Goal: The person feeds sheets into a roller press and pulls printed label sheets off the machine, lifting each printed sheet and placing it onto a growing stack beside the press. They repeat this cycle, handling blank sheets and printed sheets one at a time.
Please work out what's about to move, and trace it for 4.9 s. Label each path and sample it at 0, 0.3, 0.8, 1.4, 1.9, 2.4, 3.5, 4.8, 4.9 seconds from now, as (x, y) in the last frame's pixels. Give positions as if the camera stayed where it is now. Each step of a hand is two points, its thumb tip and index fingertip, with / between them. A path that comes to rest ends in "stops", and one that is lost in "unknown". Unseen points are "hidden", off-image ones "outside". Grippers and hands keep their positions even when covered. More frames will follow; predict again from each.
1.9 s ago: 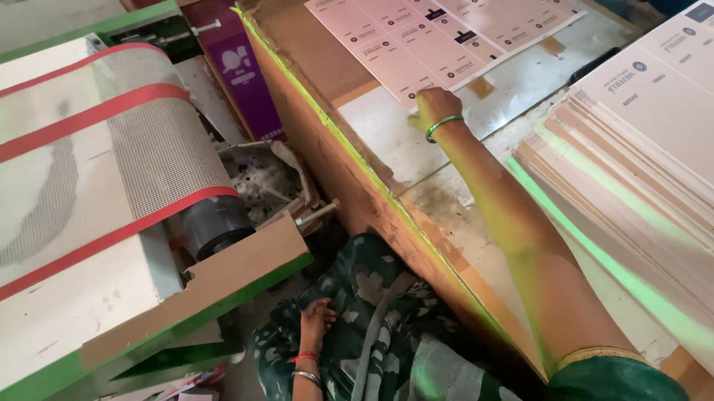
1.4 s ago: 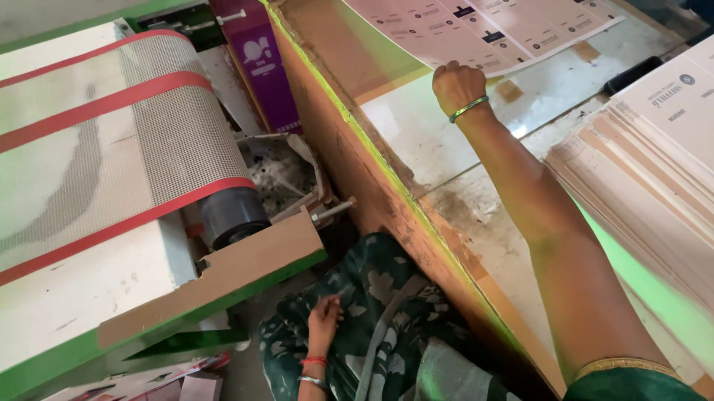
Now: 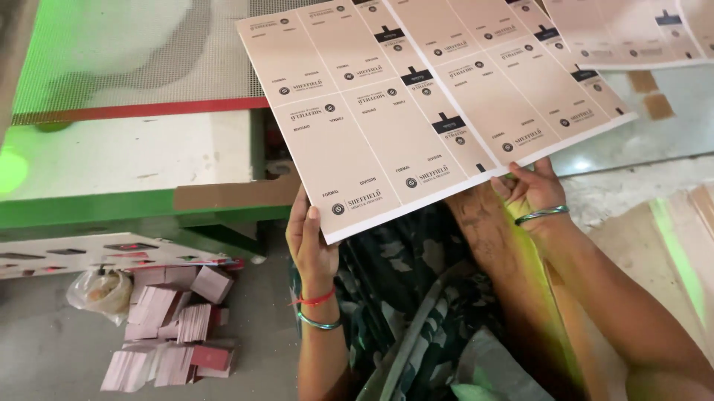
beige printed label sheet: (430, 87) (361, 31) outside (7, 72) (7, 72) (7, 72) hidden hidden hidden
left hand: (314, 211)/(311, 180) (282, 224)/(296, 185) (355, 235)/(358, 222) (364, 239)/(368, 233) (362, 243)/(368, 246) (358, 244)/(364, 249) (336, 233)/(347, 235) (331, 234)/(343, 232) (330, 234)/(342, 233)
right hand: (514, 167)/(526, 137) (434, 111)/(455, 78) (325, 8)/outside (234, 175)/(236, 181) (413, 267)/(408, 256) (416, 271)/(408, 259) (400, 258)/(404, 248) (440, 184)/(451, 173) (473, 152)/(486, 144)

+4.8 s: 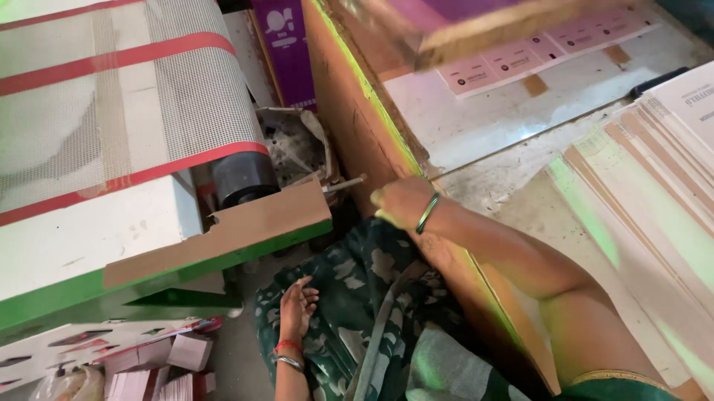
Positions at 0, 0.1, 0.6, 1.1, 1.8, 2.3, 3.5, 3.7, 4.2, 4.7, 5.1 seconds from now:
beige printed label sheet: (535, 56) (535, 56) (516, 10) (454, 13) (347, 111) (235, 108) outside outside outside outside hidden
left hand: (297, 283)/(310, 277) (297, 283)/(310, 278) (302, 284)/(313, 279) (346, 262)/(349, 252) (281, 240)/(272, 214) (203, 270)/(239, 236) (335, 264)/(345, 267) (332, 266)/(340, 267) (326, 269)/(334, 271) stops
right hand: (378, 216)/(386, 203) (402, 179)/(412, 169) (453, 93)/(465, 74) (396, 106)/(399, 102) (447, 193)/(431, 199) (388, 162)/(388, 137) (285, 254)/(282, 250) (346, 277)/(339, 269) (363, 296)/(357, 284) (367, 292)/(361, 283) (366, 291)/(359, 281)

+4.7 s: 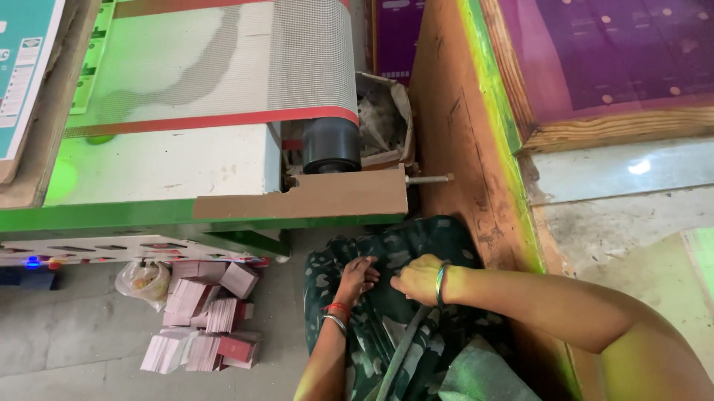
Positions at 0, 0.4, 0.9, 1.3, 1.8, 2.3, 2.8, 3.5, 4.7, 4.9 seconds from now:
beige printed label sheet: (667, 27) (667, 27) (667, 27) (667, 27) (697, 15) (616, 8) (520, 107) (478, 131) (345, 41) (349, 37)
left hand: (369, 258)/(376, 260) (367, 259)/(374, 262) (364, 258)/(373, 259) (355, 258)/(366, 260) (360, 256)/(369, 257) (398, 264)/(403, 254) (440, 227)/(442, 211) (360, 248)/(359, 214) (393, 276)/(396, 282) (382, 266)/(388, 269)
right hand: (410, 297)/(407, 286) (410, 295)/(405, 283) (406, 291)/(402, 280) (499, 134)/(505, 133) (584, 84)/(594, 71) (549, 86)/(557, 88) (454, 284)/(475, 282) (583, 221)/(586, 186) (387, 85)/(415, 25) (386, 78)/(417, 24)

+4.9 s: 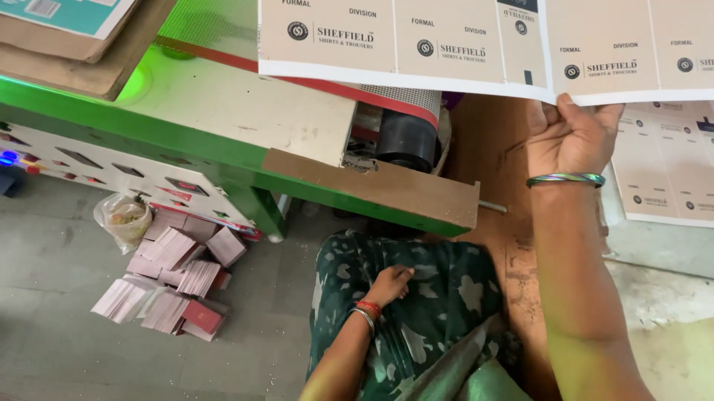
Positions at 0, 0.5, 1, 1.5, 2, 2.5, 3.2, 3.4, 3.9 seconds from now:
beige printed label sheet: (524, 45) (501, 25) (420, 3) outside outside outside hidden hidden hidden
left hand: (412, 271)/(413, 275) (409, 268)/(410, 271) (410, 266)/(411, 269) (410, 264)/(411, 267) (409, 260)/(412, 264) (404, 262)/(405, 265) (398, 259)/(402, 261) stops
right hand: (563, 99)/(610, 58) (522, 85)/(573, 52) (419, 51)/(461, 39) (272, 100)/(275, 99) (430, 296)/(424, 281) (477, 322)/(470, 304) (469, 317)/(469, 303) stops

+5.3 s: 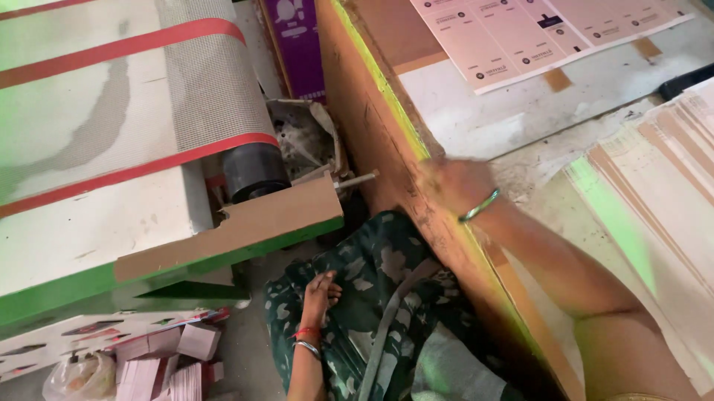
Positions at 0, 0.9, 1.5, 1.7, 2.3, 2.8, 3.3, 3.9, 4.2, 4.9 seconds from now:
beige printed label sheet: (541, 28) (497, 11) (386, 117) (374, 117) (222, 44) (88, 95) (88, 95) hidden hidden hidden
left hand: (328, 274)/(336, 273) (367, 267)/(368, 254) (337, 228)/(312, 199) (334, 230)/(305, 195) (273, 277)/(278, 239) (327, 277)/(328, 264) (302, 304)/(321, 288) outside outside outside
right hand: (420, 178)/(425, 168) (424, 74)/(427, 70) (458, 203)/(459, 213) (490, 166)/(480, 161) (272, 89)/(281, 59) (117, 153)/(133, 161) (330, 236)/(317, 222) (371, 318)/(350, 299) (371, 317)/(349, 296) (373, 311)/(348, 290)

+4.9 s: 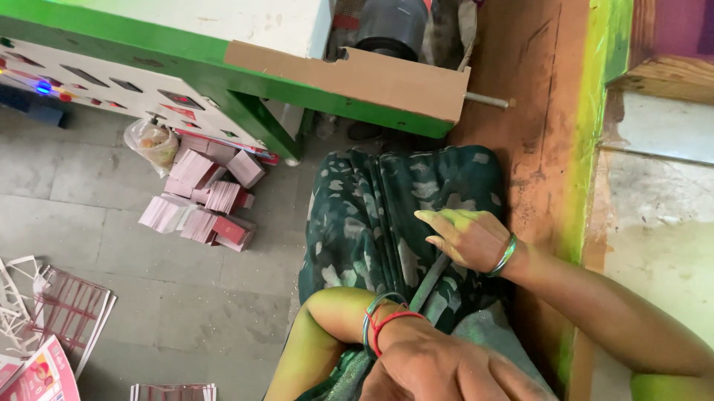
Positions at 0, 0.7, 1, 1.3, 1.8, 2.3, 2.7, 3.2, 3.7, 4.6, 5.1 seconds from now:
left hand: outside (487, 307)/(476, 285) (486, 222)/(473, 207) (472, 194)/(464, 178) (507, 115)/(513, 100) (556, 51)/(557, 64) (468, 68)/(478, 73) (350, 31)/(360, 21) (200, 16)/(197, 25) (341, 44)/(358, 52) (415, 39)/(428, 55)
right hand: (429, 242)/(419, 211) (431, 243)/(421, 214) (438, 224)/(436, 190) (652, 117)/(679, 105) (688, 97)/(701, 96) (534, 91)/(551, 80) (659, 134)/(644, 135) (580, 96)/(614, 70) (344, 20)/(378, 12) (412, 105)/(408, 112) (451, 109)/(448, 107)

